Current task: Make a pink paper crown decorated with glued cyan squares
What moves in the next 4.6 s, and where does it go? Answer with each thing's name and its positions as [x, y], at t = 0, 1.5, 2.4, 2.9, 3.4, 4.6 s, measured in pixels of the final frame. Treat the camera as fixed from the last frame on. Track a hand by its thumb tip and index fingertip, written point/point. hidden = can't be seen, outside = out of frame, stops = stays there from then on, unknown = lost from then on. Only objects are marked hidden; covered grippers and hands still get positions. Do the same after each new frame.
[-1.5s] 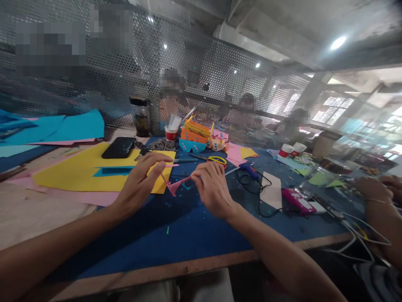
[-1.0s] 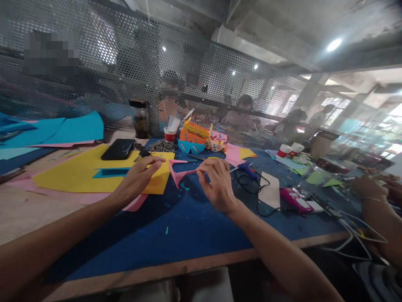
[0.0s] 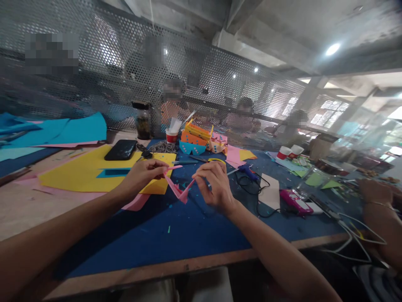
pink paper crown cutout: [180, 193] [188, 227] stops
left hand: [171, 167]/[170, 169] [183, 186]/[182, 189] [181, 187]/[180, 190] [181, 188]/[180, 189] [184, 189]/[181, 191] [183, 189]/[182, 193]
right hand: [198, 178]/[194, 178] [184, 185]/[187, 186] [188, 182]/[184, 188] [184, 187]/[184, 188] [185, 188]/[186, 189] [181, 191]/[186, 190]

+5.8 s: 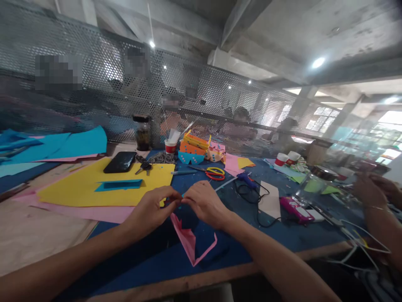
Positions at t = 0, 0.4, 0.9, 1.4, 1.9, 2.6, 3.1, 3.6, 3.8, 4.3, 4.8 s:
pink paper crown cutout: [187, 240] [185, 240] [173, 247] [175, 248] [172, 246] [175, 250] [177, 250] [177, 247] stops
right hand: [181, 202]/[184, 202] [182, 201]/[185, 202] [188, 190]/[184, 200] [185, 193]/[184, 199] [184, 195]/[183, 198] [182, 197]/[184, 199] [182, 195]/[183, 197] [184, 193]/[183, 197] [182, 195]/[184, 197] [182, 195]/[183, 197] [185, 191]/[183, 197]

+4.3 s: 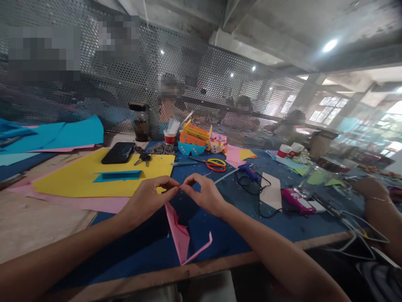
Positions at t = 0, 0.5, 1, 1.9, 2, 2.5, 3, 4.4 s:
pink paper crown cutout: [180, 237] [179, 236] [180, 235] [179, 235] [179, 235] [187, 211] [182, 182] [183, 182]
left hand: [180, 188]/[180, 190] [181, 187]/[180, 190] [183, 187]/[181, 190] [182, 187]/[181, 188] [183, 187]/[182, 189] [177, 177]/[177, 179] [169, 172]/[168, 169] [168, 177]/[167, 170]
right hand: [182, 186]/[184, 188] [185, 182]/[184, 188] [188, 179]/[183, 188] [182, 185]/[183, 185] [183, 184]/[184, 186] [194, 172]/[191, 171] [212, 160]/[207, 160] [201, 175]/[202, 177]

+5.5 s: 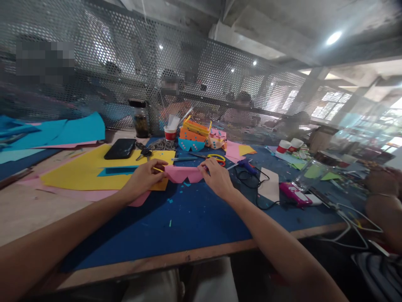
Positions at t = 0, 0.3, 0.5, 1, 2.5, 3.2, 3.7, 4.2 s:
folded cyan paper strip: [117, 171] [117, 171] [117, 171] [117, 171] [119, 169] [162, 186] [167, 184] [167, 179]
left hand: [169, 173]/[168, 166] [167, 173]/[169, 166] [165, 174]/[168, 168] [161, 172]/[164, 169] [135, 155]/[134, 154] [181, 171]/[180, 165] [180, 176]/[172, 182] [178, 171]/[170, 178]
right hand: [200, 167]/[201, 168] [200, 167]/[203, 165] [202, 165]/[205, 164] [205, 162]/[204, 162] [213, 155]/[210, 156] [183, 174]/[183, 172] [196, 163]/[195, 163] [212, 159]/[213, 156]

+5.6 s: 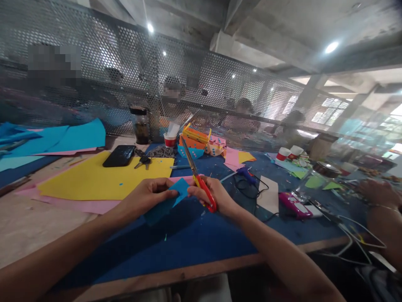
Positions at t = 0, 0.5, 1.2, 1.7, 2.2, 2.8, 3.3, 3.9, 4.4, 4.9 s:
folded cyan paper strip: [168, 202] [170, 205] [169, 205] [169, 205] [169, 207] [168, 206] [167, 210] [168, 210] [169, 208] [165, 214]
red and yellow scissors: [198, 179] [202, 182] [201, 182] [201, 183] [200, 185] [200, 185] [200, 186] [201, 185] [201, 186] [198, 189]
right hand: [186, 190]/[191, 190] [190, 191]/[193, 194] [191, 192]/[194, 195] [189, 195]/[194, 195] [189, 194]/[193, 194] [188, 197]/[193, 196] [188, 198]/[193, 197] [190, 197]/[192, 196] [190, 197]/[193, 197] [186, 202]/[190, 201]

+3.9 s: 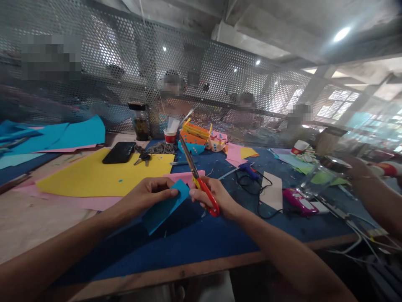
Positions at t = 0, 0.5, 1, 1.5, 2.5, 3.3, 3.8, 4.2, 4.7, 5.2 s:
right hand: [188, 194]/[192, 192] [189, 194]/[193, 193] [184, 198]/[190, 197] [183, 200]/[190, 197] [189, 191]/[194, 192] stops

